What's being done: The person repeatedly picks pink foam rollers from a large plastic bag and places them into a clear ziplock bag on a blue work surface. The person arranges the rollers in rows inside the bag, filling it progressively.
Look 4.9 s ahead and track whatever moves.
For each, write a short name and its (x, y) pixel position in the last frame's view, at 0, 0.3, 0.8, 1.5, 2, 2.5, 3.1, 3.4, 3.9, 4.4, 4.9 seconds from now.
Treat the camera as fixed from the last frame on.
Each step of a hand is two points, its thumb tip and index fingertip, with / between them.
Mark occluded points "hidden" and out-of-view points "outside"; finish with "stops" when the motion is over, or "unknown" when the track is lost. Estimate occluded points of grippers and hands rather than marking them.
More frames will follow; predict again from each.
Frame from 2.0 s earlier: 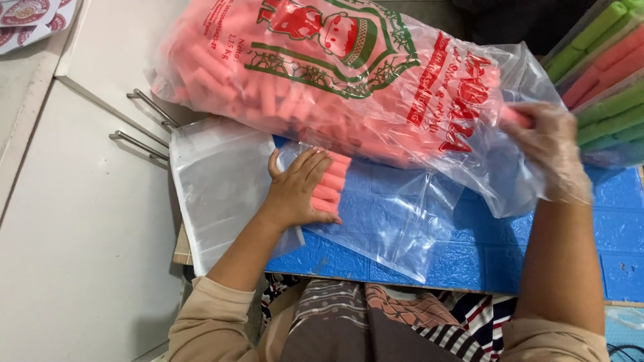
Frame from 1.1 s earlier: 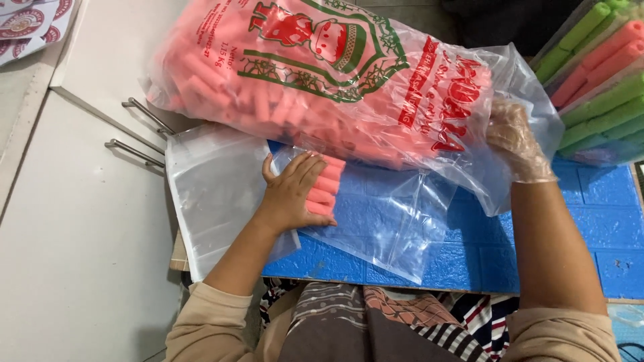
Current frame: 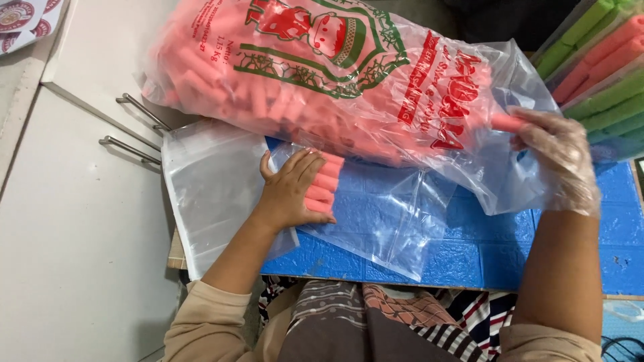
pink foam roller: (509, 124) (544, 177) (432, 226) (368, 178) (356, 170) (351, 165) (349, 163) (346, 160) (336, 157) (335, 156) (330, 157)
left hand: (333, 224)/(323, 160) (333, 224)/(323, 160) (335, 221)/(324, 162) (335, 221)/(323, 161) (333, 225)/(320, 160) (321, 192)/(312, 157) (325, 196)/(314, 155) (325, 194)/(294, 146) (323, 200)/(306, 150) (324, 203)/(311, 152) (297, 176)/(281, 143)
right hand: (519, 128)/(512, 112) (539, 179)/(551, 180) (435, 238)/(425, 222) (369, 187)/(368, 177) (355, 181)/(357, 164) (344, 172)/(344, 153) (357, 169)/(355, 157) (356, 167)/(356, 155) (346, 164)/(351, 156) (353, 166)/(358, 162) (344, 172)/(350, 169)

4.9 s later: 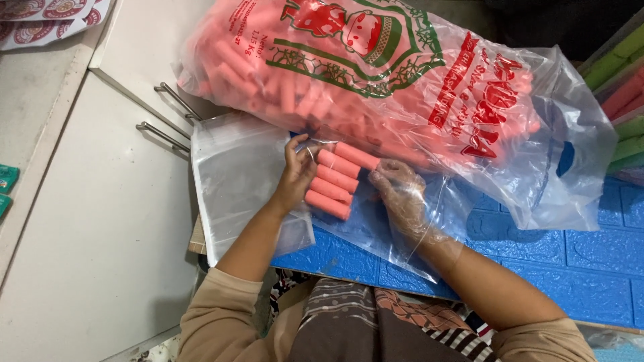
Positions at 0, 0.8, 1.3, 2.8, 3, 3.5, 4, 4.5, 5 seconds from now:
left hand: (322, 172)/(308, 138) (327, 173)/(325, 142) (328, 174)/(328, 142) (342, 233)/(350, 159) (341, 231)/(349, 160) (344, 236)/(350, 159) (345, 240)/(351, 160) (345, 242)/(350, 160) (353, 229)/(351, 160)
right hand: (369, 172)/(375, 169) (366, 182)/(367, 161) (360, 185)/(359, 156) (371, 200)/(367, 154) (371, 197)/(361, 159) (356, 218)/(345, 222) (360, 220)/(356, 221) (355, 224)/(350, 222) (354, 217)/(346, 222)

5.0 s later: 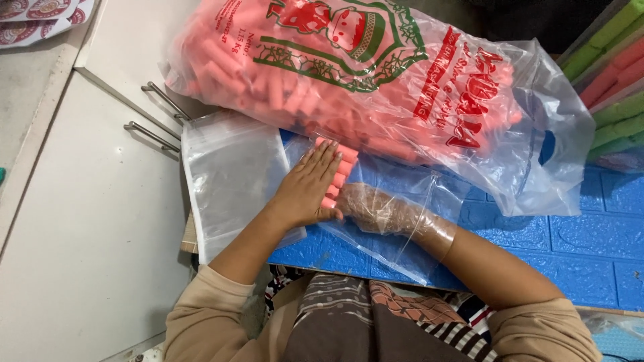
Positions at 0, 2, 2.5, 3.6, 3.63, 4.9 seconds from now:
left hand: (345, 224)/(341, 156) (336, 190)/(341, 155) stops
right hand: (346, 212)/(338, 218) (491, 115)/(493, 114) (489, 128)/(495, 123) (481, 134)/(485, 120) (481, 127)/(488, 110) (495, 135)/(493, 137)

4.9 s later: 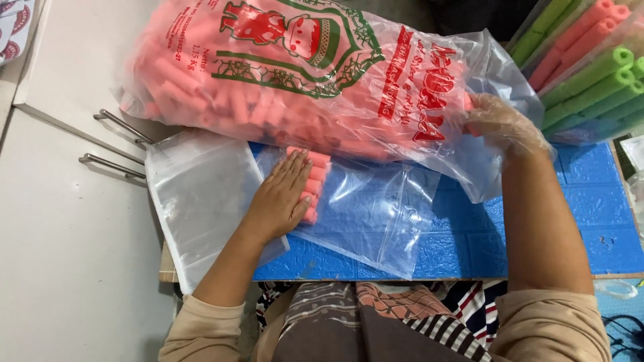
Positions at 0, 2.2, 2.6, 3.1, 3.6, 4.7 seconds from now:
pair of pink foam rollers: (470, 113) (471, 226) (439, 228) (390, 222) (341, 219) (342, 221)
left hand: (309, 195)/(312, 161) (307, 195)/(310, 160) (305, 197)/(310, 162) (307, 199)/(311, 162) (309, 200)/(310, 162) (318, 211)/(311, 164)
right hand: (457, 122)/(455, 124) (467, 244)/(441, 220) (433, 237)/(413, 208) (384, 237)/(372, 214) (336, 229)/(330, 212) (345, 239)/(337, 194)

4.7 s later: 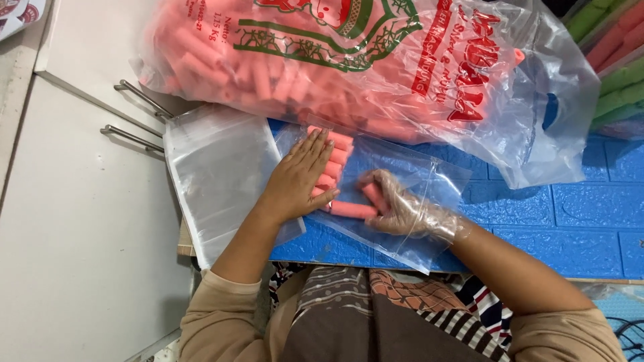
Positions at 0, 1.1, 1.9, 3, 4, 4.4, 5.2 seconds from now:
pair of pink foam rollers: (363, 204) (350, 207) (354, 207) (360, 199) stops
left hand: (339, 193)/(334, 144) (340, 194)/(347, 155) (340, 199)/(350, 164) stops
right hand: (366, 223)/(360, 176) (367, 223)/(351, 198) (368, 234)/(349, 190) (528, 84)/(527, 74) (508, 101)/(499, 97) (483, 91)/(483, 97) (515, 98)/(516, 94)

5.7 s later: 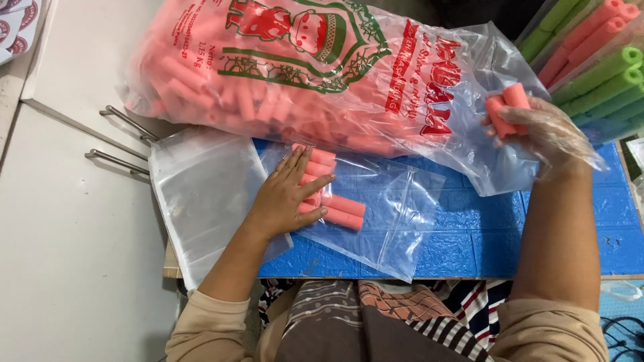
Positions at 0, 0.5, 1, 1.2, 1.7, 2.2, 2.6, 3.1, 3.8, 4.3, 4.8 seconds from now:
pair of pink foam rollers: (508, 111) (475, 93) (472, 106) (473, 105) (475, 101) (477, 98) (530, 114) (462, 238) (427, 228) (389, 200) (375, 196)
right hand: (496, 112)/(493, 102) (471, 116)/(473, 106) (450, 120)/(457, 118) (442, 117)/(443, 121) (447, 105)/(448, 107) (462, 98)/(463, 103) (515, 109)/(516, 87) (458, 255)/(436, 234) (420, 223)/(407, 204) (374, 218)/(380, 191) (377, 216)/(377, 182)

